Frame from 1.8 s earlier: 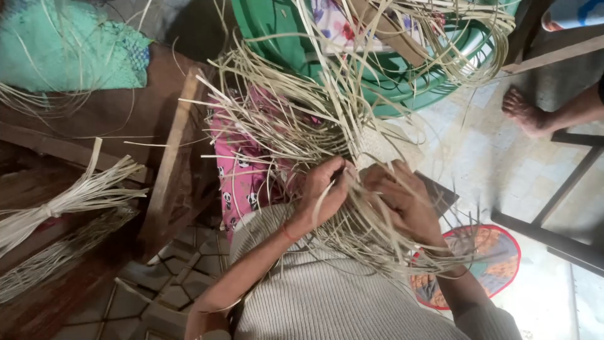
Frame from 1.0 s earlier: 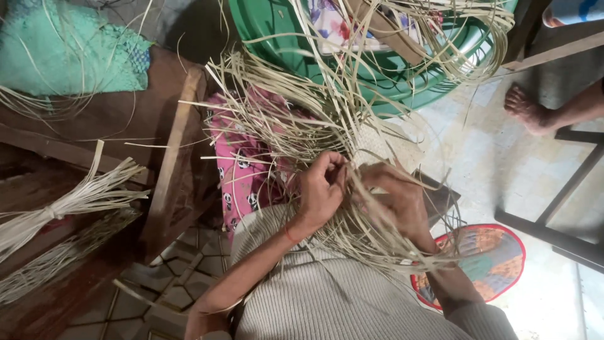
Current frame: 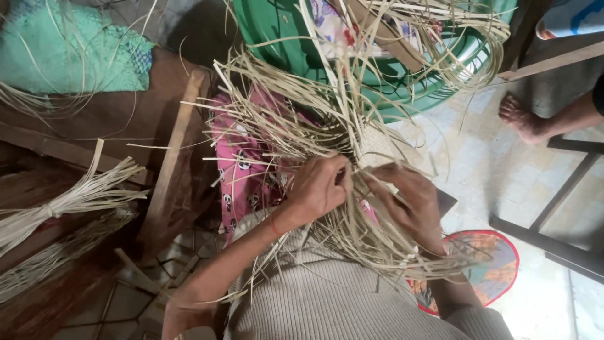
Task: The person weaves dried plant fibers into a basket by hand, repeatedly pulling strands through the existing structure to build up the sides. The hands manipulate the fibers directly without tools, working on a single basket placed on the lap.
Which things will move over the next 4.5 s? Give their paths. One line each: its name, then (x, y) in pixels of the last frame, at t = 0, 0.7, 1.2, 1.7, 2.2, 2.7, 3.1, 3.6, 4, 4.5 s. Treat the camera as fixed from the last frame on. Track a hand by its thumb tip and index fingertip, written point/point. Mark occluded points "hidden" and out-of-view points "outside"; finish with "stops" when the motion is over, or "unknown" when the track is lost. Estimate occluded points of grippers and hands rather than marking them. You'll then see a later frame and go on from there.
left hand: (346, 185)/(342, 185) (349, 178)/(351, 179) (354, 186)/(356, 181) (358, 171)/(360, 178) (350, 176)/(353, 182) (355, 190)/(358, 182) (353, 194)/(356, 181) (360, 177)/(350, 188) (367, 170)/(364, 165) (365, 170)/(362, 168)
right hand: (369, 186)/(364, 180) (359, 191)/(355, 188) (359, 174)/(354, 168) (365, 185)/(366, 183) (363, 191)/(361, 189) (362, 175)/(364, 180) (365, 175)/(365, 170) (402, 202)/(393, 191) (372, 168)/(369, 159) (367, 177)/(377, 176)

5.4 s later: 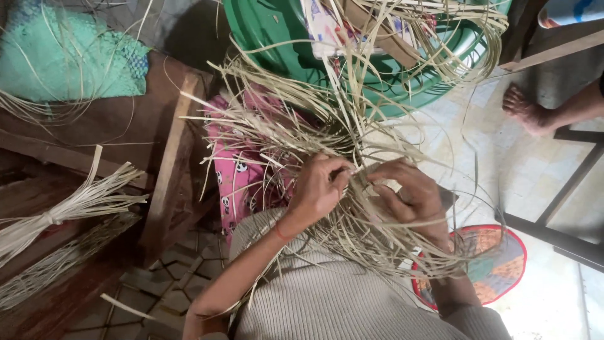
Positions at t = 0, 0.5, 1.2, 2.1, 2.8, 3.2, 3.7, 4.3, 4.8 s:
left hand: (344, 173)/(351, 174) (347, 176)/(350, 171) (359, 179)/(362, 181) (360, 167)/(367, 169) (345, 189)/(348, 177) (344, 186)/(347, 179) (344, 173)/(349, 175) (350, 185)/(353, 183) (350, 188)/(350, 192)
right hand: (371, 190)/(368, 177) (364, 184)/(359, 181) (374, 190)/(370, 193) (372, 185)/(372, 182) (360, 170)/(357, 172) (344, 182)/(344, 168) (360, 181)/(358, 168) (352, 187)/(349, 170) (372, 139)/(355, 139)

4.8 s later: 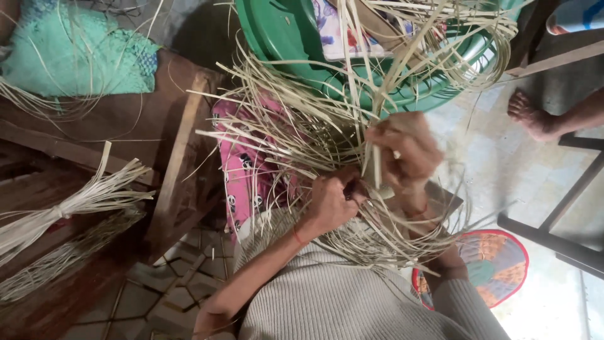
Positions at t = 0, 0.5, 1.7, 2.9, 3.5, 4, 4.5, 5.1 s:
flat wooden stick: (383, 31) (383, 31) (383, 31) (383, 31) (355, 7) (373, 5) (457, 22) hidden
left hand: (359, 189)/(358, 193) (361, 181)/(355, 188) (357, 179)/(362, 170) (362, 164)/(362, 171) (363, 173)/(353, 184) (362, 177)/(358, 183) (351, 185)/(357, 187) (314, 198)/(307, 166)
right hand: (383, 140)/(366, 140) (393, 168)/(395, 159) (361, 172)/(371, 172) (474, 250)/(449, 231) (395, 64)/(402, 33) (411, 32)/(416, 41) (522, 44)/(522, 42) outside/(592, 182)

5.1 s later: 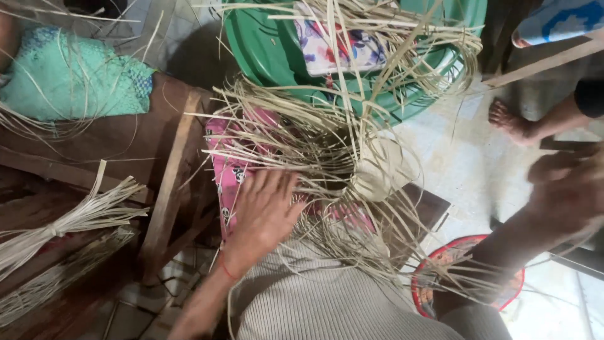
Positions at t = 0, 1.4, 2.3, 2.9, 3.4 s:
flat wooden stick: hidden (323, 179) (291, 170) (293, 197) (285, 183)
left hand: (305, 202)/(296, 172) (324, 149)/(336, 144) (362, 187)/(350, 168) (362, 180)/(357, 178) (361, 176)/(354, 173)
right hand: (573, 159)/(557, 172) (363, 189)/(356, 184) (333, 184)/(350, 179) (337, 187)/(348, 174) (332, 163)/(339, 153)

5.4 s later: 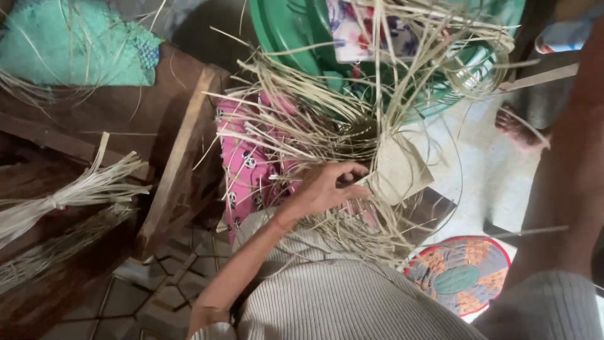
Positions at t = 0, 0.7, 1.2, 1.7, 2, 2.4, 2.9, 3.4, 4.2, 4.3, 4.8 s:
partly woven fiber basket: (377, 165) (386, 159) (389, 161) (386, 161) (389, 159) (392, 159) (392, 158) (386, 156) stops
flat wooden stick: hidden (443, 20) (469, 38) stops
left hand: (365, 192)/(367, 170) (371, 182)/(365, 162) (367, 181)/(370, 175) (365, 173)/(372, 174) (372, 169)/(374, 170) (375, 175)/(376, 176) (380, 184)/(378, 181) (372, 170)/(379, 170) (386, 178)/(382, 172) (380, 172)/(377, 171) (375, 167)/(373, 174)
right hand: (601, 16)/(591, 29) (441, 34)/(454, 24) (391, 175)/(388, 172) (384, 181)/(383, 177) (385, 180)/(384, 178) (396, 188)/(401, 191) (411, 159)/(402, 162) (382, 173)/(387, 156) (418, 158)/(413, 171) (410, 158)/(408, 165) (389, 178)/(389, 177)

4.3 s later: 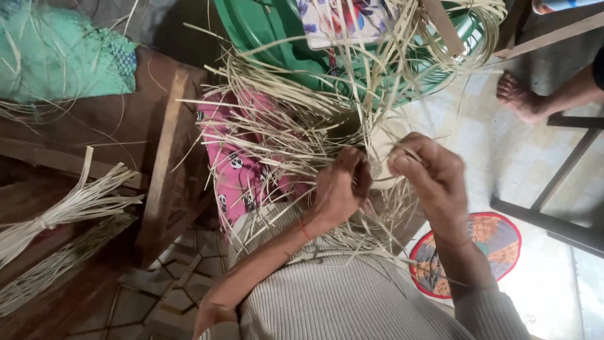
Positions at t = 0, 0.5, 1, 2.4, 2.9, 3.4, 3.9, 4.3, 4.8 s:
flat wooden stick: (442, 23) (442, 23) (442, 23) (442, 23) outside (593, 46) (438, 156) (384, 183) (309, 207)
left hand: (365, 168)/(361, 168) (359, 163)/(358, 171) (363, 168)/(357, 175) (367, 145)/(348, 171) (364, 159)/(358, 161) (356, 158)/(352, 165) (364, 151)/(362, 168) (372, 152)/(360, 171) (363, 164)/(360, 164)
right hand: (388, 157)/(387, 164) (372, 176)/(372, 175) (453, 170)/(443, 169) (457, 217)/(436, 200) (438, 18)/(449, 18) (524, 84)/(537, 73) (450, 174)/(451, 182) (419, 186)/(426, 189) (359, 191)/(358, 164)

